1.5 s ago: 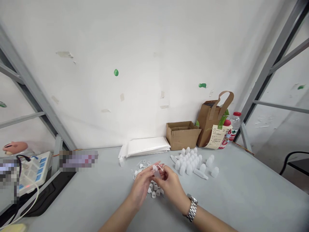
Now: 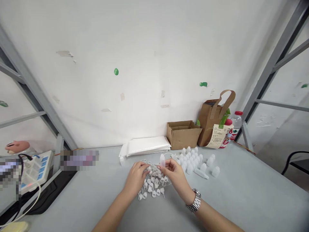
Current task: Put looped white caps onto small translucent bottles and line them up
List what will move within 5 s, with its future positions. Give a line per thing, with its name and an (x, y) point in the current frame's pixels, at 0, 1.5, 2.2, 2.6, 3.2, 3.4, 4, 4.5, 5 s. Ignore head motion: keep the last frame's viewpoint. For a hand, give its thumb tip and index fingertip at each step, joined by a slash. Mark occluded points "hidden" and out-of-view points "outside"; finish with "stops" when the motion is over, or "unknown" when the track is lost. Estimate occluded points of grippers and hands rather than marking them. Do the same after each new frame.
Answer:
small translucent bottle with loop: (163, 161) (156, 170) (157, 170) (155, 169) (156, 166) (158, 165) (157, 165) (156, 169) (155, 170)
white needle-tip cap: (147, 169) (150, 166) (150, 166) (150, 165) (150, 163) (152, 161) (151, 161) (150, 164) (150, 165)
left hand: (148, 171)/(151, 166) (149, 164)/(148, 161) (150, 165)/(150, 162) (149, 163)/(150, 161) (151, 164)/(152, 163) (151, 166)/(151, 169) (146, 158)/(149, 162) (152, 165)/(153, 164) (149, 163)/(152, 163)
right hand: (159, 165)/(162, 167) (158, 174)/(155, 169) (157, 173)/(155, 169) (157, 166)/(156, 170) (157, 169)/(157, 169) (159, 168)/(159, 167) (160, 169)/(159, 167) (159, 173)/(157, 172) (158, 174)/(156, 173)

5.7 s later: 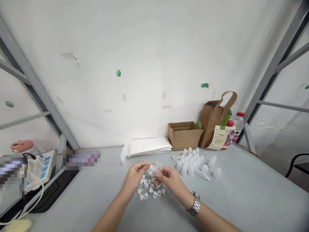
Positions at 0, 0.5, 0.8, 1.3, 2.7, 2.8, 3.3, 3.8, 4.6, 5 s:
small translucent bottle with loop: (155, 171) (156, 172) (154, 173) (155, 172) (155, 171) (155, 171) (154, 171) (145, 167) (115, 166) (115, 166)
white needle-tip cap: (151, 166) (152, 166) (150, 169) (150, 168) (151, 167) (151, 167) (151, 167) (143, 163) (114, 162) (114, 162)
left hand: (151, 164)/(154, 164) (150, 162)/(155, 164) (146, 162)/(148, 158) (143, 159)/(146, 160) (144, 157)/(151, 159) (138, 154)/(148, 155) (145, 159)/(150, 159) (142, 162)/(142, 160) (115, 158)/(115, 158) (116, 156)/(115, 158)
right hand: (154, 173)/(155, 176) (158, 170)/(155, 179) (156, 170)/(154, 181) (156, 170)/(157, 179) (157, 170)/(158, 178) (158, 170)/(158, 178) (158, 170)/(158, 179) (156, 171)/(153, 171) (156, 173)/(153, 169) (163, 166)/(161, 165)

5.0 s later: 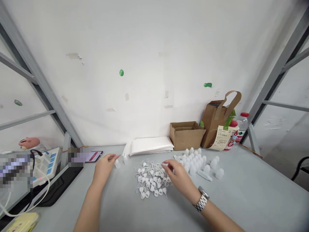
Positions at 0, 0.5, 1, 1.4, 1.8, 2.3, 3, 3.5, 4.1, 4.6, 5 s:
small translucent bottle: (181, 165) (181, 165) (181, 166) (160, 182) (153, 204) (155, 185) (161, 168) (158, 170) (159, 172) (158, 173) (157, 174)
white plastic loop tether: hidden hidden (144, 169) (143, 162) (142, 157) (145, 160) (150, 161) (153, 165) (152, 166) (152, 164) (152, 162)
left hand: (119, 155)/(117, 156) (120, 150)/(117, 144) (144, 169)/(144, 169) (141, 162)/(143, 163) (142, 159)/(144, 154) (141, 162)/(146, 156) (149, 162)/(152, 159) (154, 167)/(157, 164) (155, 167)/(159, 166) (156, 169)/(162, 168) (153, 168)/(160, 168)
right hand: (164, 165)/(163, 164) (182, 160)/(183, 163) (181, 160)/(182, 164) (160, 177)/(160, 178) (151, 214)/(147, 206) (154, 190)/(148, 178) (160, 171)/(158, 172) (158, 175)/(157, 174) (156, 176)/(157, 178) (154, 176)/(154, 183) (157, 175)/(159, 185)

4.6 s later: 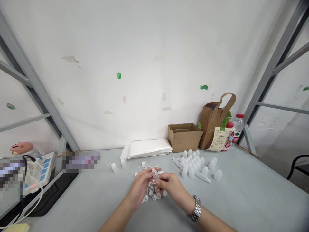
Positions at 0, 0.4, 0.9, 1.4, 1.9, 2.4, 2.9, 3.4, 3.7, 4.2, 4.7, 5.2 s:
small translucent bottle: (156, 176) (156, 178) (156, 175) (156, 175) (157, 175) (157, 175) (157, 178) (155, 174) (156, 175) (157, 175) (155, 175) (162, 163)
white plastic loop tether: (150, 168) (150, 165) (150, 163) (148, 162) (150, 163) (152, 162) (156, 169) (158, 164) (157, 165) (155, 162) (153, 161) (159, 154)
left hand: (154, 172)/(160, 171) (151, 172)/(159, 171) (151, 170)/(158, 167) (152, 172)/(159, 167) (153, 170)/(159, 166) (154, 172)/(160, 168) (157, 171)/(163, 170) (155, 170)/(159, 163) (152, 171)/(159, 164) (153, 171)/(159, 168) (155, 171)/(160, 168) (141, 163)/(142, 162)
right hand: (152, 180)/(153, 186) (156, 178)/(157, 189) (156, 178)/(154, 185) (153, 182)/(156, 179) (153, 180)/(158, 179) (154, 180)/(157, 180) (154, 183)/(160, 183) (153, 181)/(154, 176) (154, 181)/(155, 178) (155, 180)/(156, 179) (153, 180)/(156, 180) (159, 169)/(160, 169)

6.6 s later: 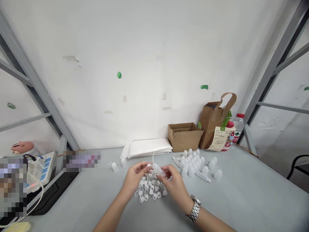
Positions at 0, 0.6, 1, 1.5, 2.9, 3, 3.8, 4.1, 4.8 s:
white plastic loop tether: (153, 159) (155, 167) (155, 167) (155, 166) (155, 165) (155, 165) (151, 169) (148, 166) (152, 167)
left hand: (150, 166)/(151, 163) (150, 169)/(152, 166) (151, 170)/(152, 164) (150, 165)/(152, 165) (149, 163)/(153, 164) (145, 161)/(152, 164) (154, 172)/(156, 177) (146, 163)/(149, 166) (150, 166)/(153, 166)
right hand: (160, 175)/(161, 172) (160, 175)/(159, 173) (159, 177)/(159, 175) (156, 176)/(157, 174) (159, 169)/(157, 178) (159, 169)/(157, 176) (160, 171)/(159, 174) (161, 171)/(160, 171) (157, 173)/(155, 183)

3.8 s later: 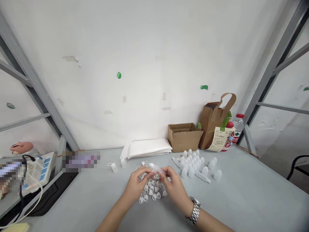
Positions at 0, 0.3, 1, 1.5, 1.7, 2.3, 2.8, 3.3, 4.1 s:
small translucent bottle: (157, 169) (158, 168) (154, 173) (157, 173) (157, 172) (156, 176) (154, 177) (155, 175) (152, 176)
white plastic loop tether: (150, 169) (148, 166) (151, 168) (154, 165) (146, 161) (147, 167) (149, 168) (150, 168) (145, 167)
white needle-tip cap: (152, 166) (152, 164) (150, 170) (151, 167) (152, 166) (151, 171) stops
left hand: (153, 173)/(155, 178) (146, 164)/(149, 166) (150, 167)/(153, 166) (153, 171)/(154, 164) (154, 175)/(155, 162) (151, 168)/(152, 169) (151, 168)/(154, 168) (152, 168)/(155, 168) (142, 163)/(144, 160)
right hand: (160, 172)/(158, 174) (160, 171)/(159, 172) (157, 173)/(155, 184) (156, 176)/(156, 177) (156, 176)/(157, 178) (155, 181)/(156, 178) (156, 176)/(152, 188) (155, 176)/(155, 182) (154, 177)/(152, 185)

